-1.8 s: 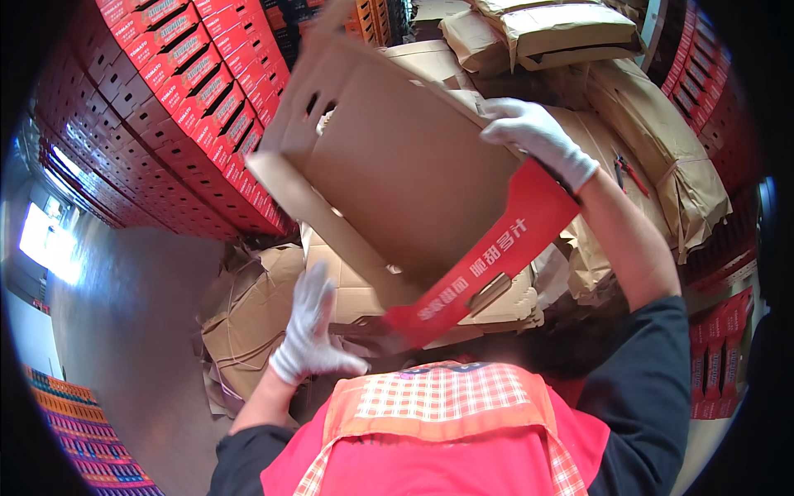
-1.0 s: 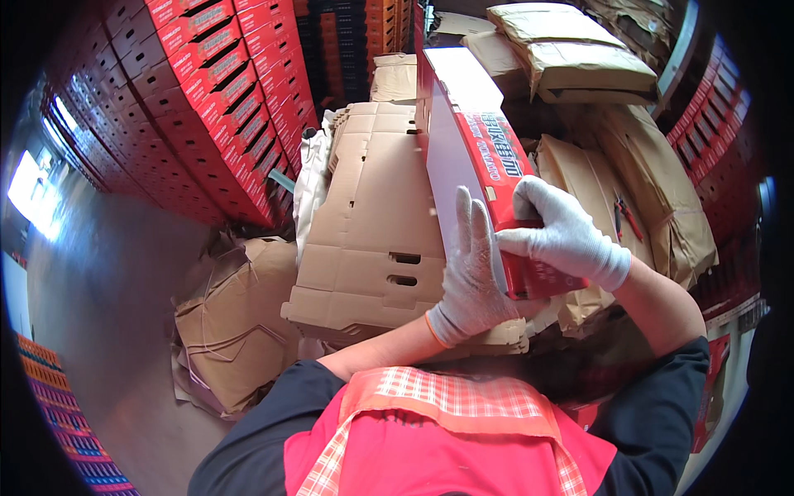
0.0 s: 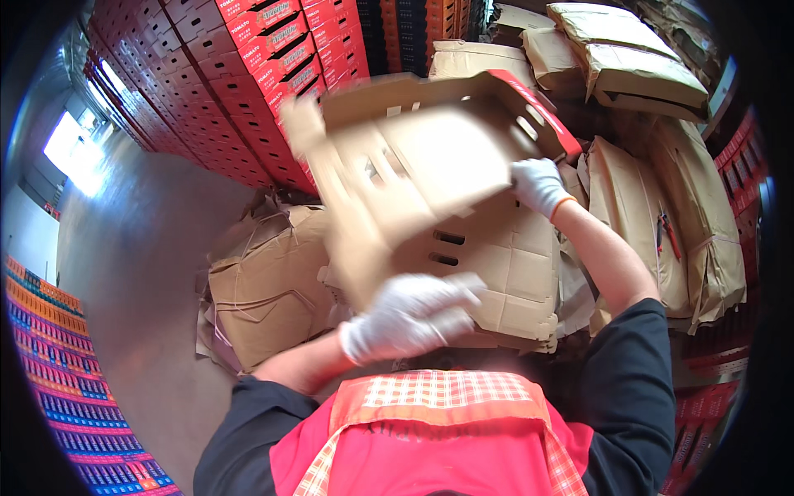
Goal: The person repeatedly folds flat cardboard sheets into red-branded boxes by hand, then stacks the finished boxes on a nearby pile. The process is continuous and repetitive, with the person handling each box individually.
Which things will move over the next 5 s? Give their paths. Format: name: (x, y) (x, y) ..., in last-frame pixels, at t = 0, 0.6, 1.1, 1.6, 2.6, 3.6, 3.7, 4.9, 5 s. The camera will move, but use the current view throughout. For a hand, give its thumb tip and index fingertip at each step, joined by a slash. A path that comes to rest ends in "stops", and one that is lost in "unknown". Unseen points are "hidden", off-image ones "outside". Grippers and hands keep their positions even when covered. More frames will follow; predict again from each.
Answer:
red cardboard tomato box: (422, 167) (487, 207) (473, 260) (478, 205) (446, 208) (438, 214) (454, 201) (545, 166) (540, 164)
left hand: (458, 325)/(468, 297) (420, 229)/(417, 219) (352, 369)/(394, 351) (394, 224)/(392, 206) (538, 264)/(510, 168) (415, 127)/(438, 92) (423, 216)/(429, 165) (586, 302)/(573, 207) (582, 307)/(573, 217)
right hand: (513, 188)/(519, 182) (515, 273)/(531, 227) (538, 380)/(524, 342) (529, 241)/(542, 219) (528, 152)/(552, 122) (493, 232)/(466, 164) (511, 182)/(500, 126) (548, 198)/(554, 192) (512, 198)/(515, 186)

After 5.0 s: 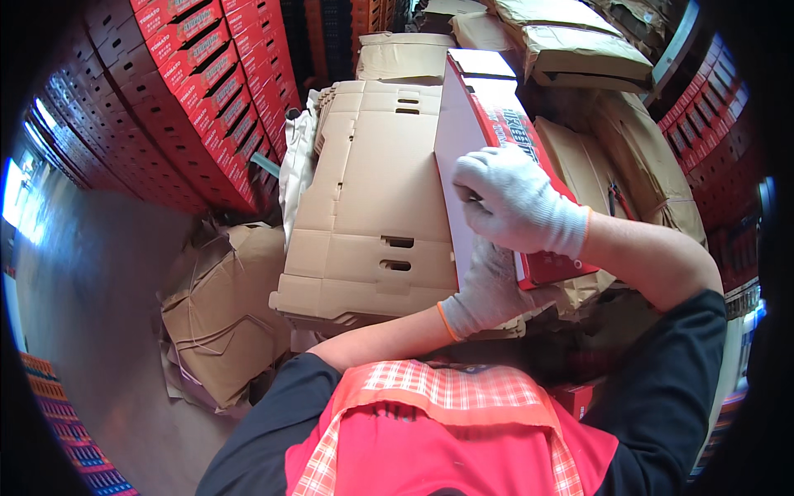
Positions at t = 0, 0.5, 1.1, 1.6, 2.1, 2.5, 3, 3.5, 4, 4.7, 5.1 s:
red cardboard tomato box: (494, 161) (372, 207) (619, 277) (628, 416) (625, 415) (617, 403) (617, 403) (617, 403) hidden hidden hidden
red cardboard tomato box: (391, 192) (391, 192) (391, 192) (391, 192) (391, 192) (391, 192) (406, 197) (430, 203) (441, 209) (455, 237) (437, 207)
left hand: (553, 297)/(533, 210) (318, 299)/(297, 259) (483, 400)/(510, 399) (539, 448)/(553, 444) (529, 459)/(547, 458) (445, 315)/(465, 286) (310, 187)/(296, 174) (357, 225)/(351, 207) (316, 290)/(335, 281) (368, 351)/(364, 342) (339, 246)/(330, 226)
right hand: (470, 203)/(471, 190) (381, 276)/(372, 219) (561, 372)/(582, 338) (574, 455)/(606, 438) (567, 447)/(595, 431) (529, 405)/(527, 392) (472, 212)/(503, 208) (480, 234)/(488, 215) (522, 268)/(507, 266) (506, 351)/(487, 337) (486, 247)/(492, 222)

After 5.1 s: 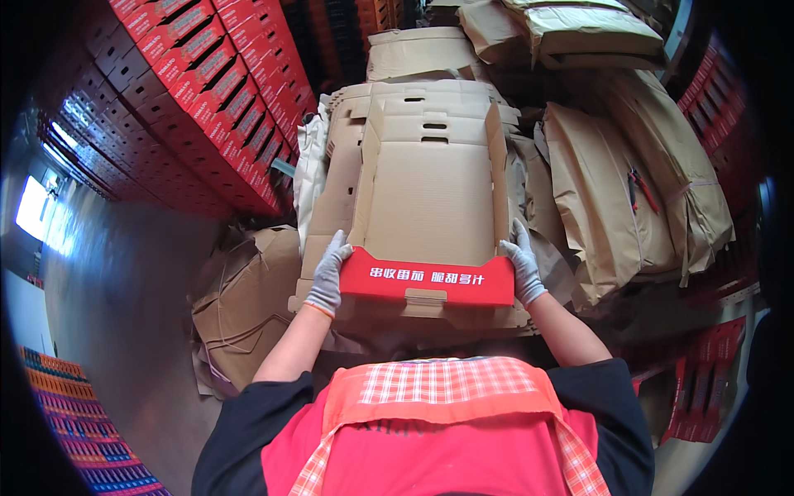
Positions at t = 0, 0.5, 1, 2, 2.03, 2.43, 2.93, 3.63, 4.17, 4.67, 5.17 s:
red cardboard tomato box: (432, 205) (433, 174) (358, 201) (385, 201) (386, 193) (427, 176) (461, 137) (447, 137) (379, 149) (440, 222) (432, 261)
left hand: (350, 246)/(343, 227) (425, 282)/(441, 280) (475, 239)/(438, 157) (374, 240)/(358, 147) (385, 279)/(361, 182) (417, 307)/(409, 225) (544, 255)/(470, 155) (519, 269)/(471, 180) (438, 339)/(449, 317) (364, 299)/(372, 283) (366, 392)/(406, 350)
right hand: (498, 242)/(505, 216) (511, 202)/(475, 133) (453, 135)/(455, 105) (425, 171)/(413, 109) (430, 152)/(423, 93) (483, 230)/(471, 226) (508, 183)/(510, 152) (386, 180)/(380, 149) (452, 180)/(453, 178) (510, 316)/(490, 283) (511, 363)/(499, 342)

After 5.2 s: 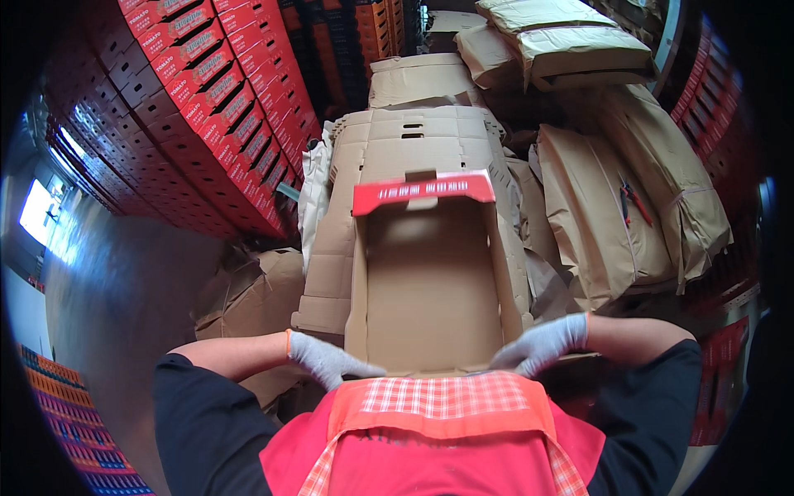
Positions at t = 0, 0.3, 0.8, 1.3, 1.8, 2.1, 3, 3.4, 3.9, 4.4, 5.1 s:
red cardboard tomato box: (428, 279) (430, 238) (448, 224) (388, 260) (388, 241) (376, 245) (435, 208) (486, 188) (473, 184) (394, 226) (696, 381)
left hand: (364, 403)/(404, 364) (352, 294)/(362, 266) (368, 270)/(372, 258) (460, 353)/(464, 327) (495, 282)/(464, 207) (497, 270)/(463, 202) (416, 346)/(411, 255) (551, 308)/(542, 224) (547, 316)/(519, 233) (341, 326)/(321, 288) (522, 428)/(545, 423)
right hand: (506, 375)/(495, 356) (504, 304)/(500, 270) (524, 228)/(513, 210) (432, 212)/(423, 168) (513, 173)/(526, 180) (474, 173)/(486, 175) (476, 264)/(472, 264) (565, 188)/(563, 153) (466, 226)/(467, 216) (390, 299)/(384, 243) (593, 448)/(650, 410)

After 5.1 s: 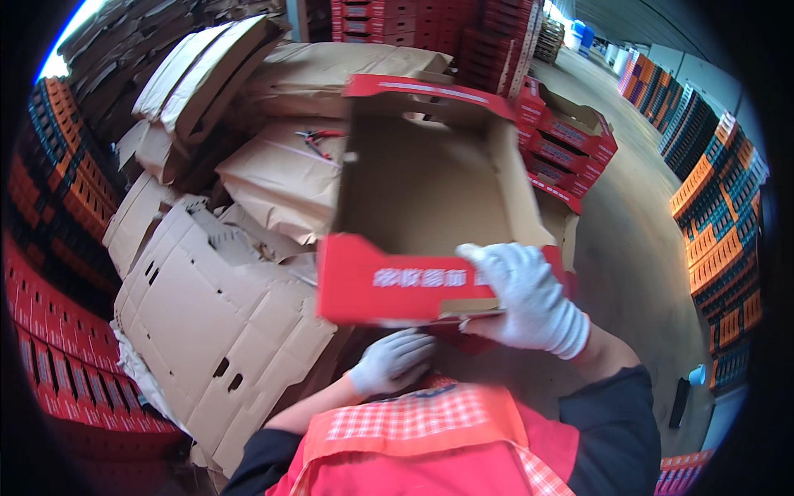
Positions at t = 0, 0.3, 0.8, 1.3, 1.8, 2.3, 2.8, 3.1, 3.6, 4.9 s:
red cardboard tomato box: (437, 198) (551, 209) (554, 209) (478, 235) stops
red cardboard tomato box: (211, 322) (211, 322) (211, 322) (211, 322) (194, 335) (190, 334) (180, 344) (168, 361) (183, 342) (148, 372)
left hand: (423, 366)/(431, 344) (527, 313)/(538, 290) (512, 346)/(527, 323) (219, 396)/(190, 393) (171, 401)/(179, 393) (224, 362)/(197, 363) (216, 407)/(212, 404) (219, 407)/(213, 413) (214, 409)/(186, 396) (186, 331)/(143, 312)
right hand: (471, 324)/(466, 250) (551, 280)/(564, 231) (545, 282)/(553, 241) (337, 369)/(326, 360) (247, 281)/(261, 249) (236, 341)/(222, 314) (280, 312)/(268, 309) (258, 333)/(246, 326) (260, 322)/(235, 293) (141, 263)/(142, 249)

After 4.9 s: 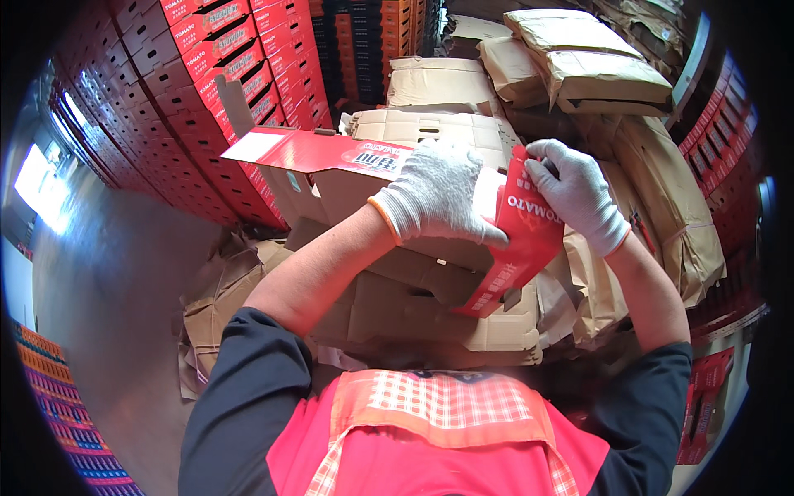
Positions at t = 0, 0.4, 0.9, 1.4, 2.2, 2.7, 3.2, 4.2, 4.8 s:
red cardboard tomato box: (397, 211) (392, 219) (417, 199) (490, 177) (478, 172) (483, 177) (394, 152) (440, 262) (449, 239)
left hand: (494, 247)/(464, 178) (492, 256)/(466, 182) (387, 321)/(387, 235) (514, 291)/(528, 217) (547, 295)/(497, 188) (523, 296)/(488, 213) (464, 363)/(480, 321) (365, 380)/(389, 350) (371, 268)/(364, 247)
right hand: (525, 160)/(531, 151) (477, 161)/(488, 165) (481, 172)/(483, 126) (526, 224)/(516, 225) (480, 205)/(472, 190) (424, 190)/(409, 170) (442, 211)/(448, 198) (506, 387)/(491, 353) (513, 276)/(512, 256)

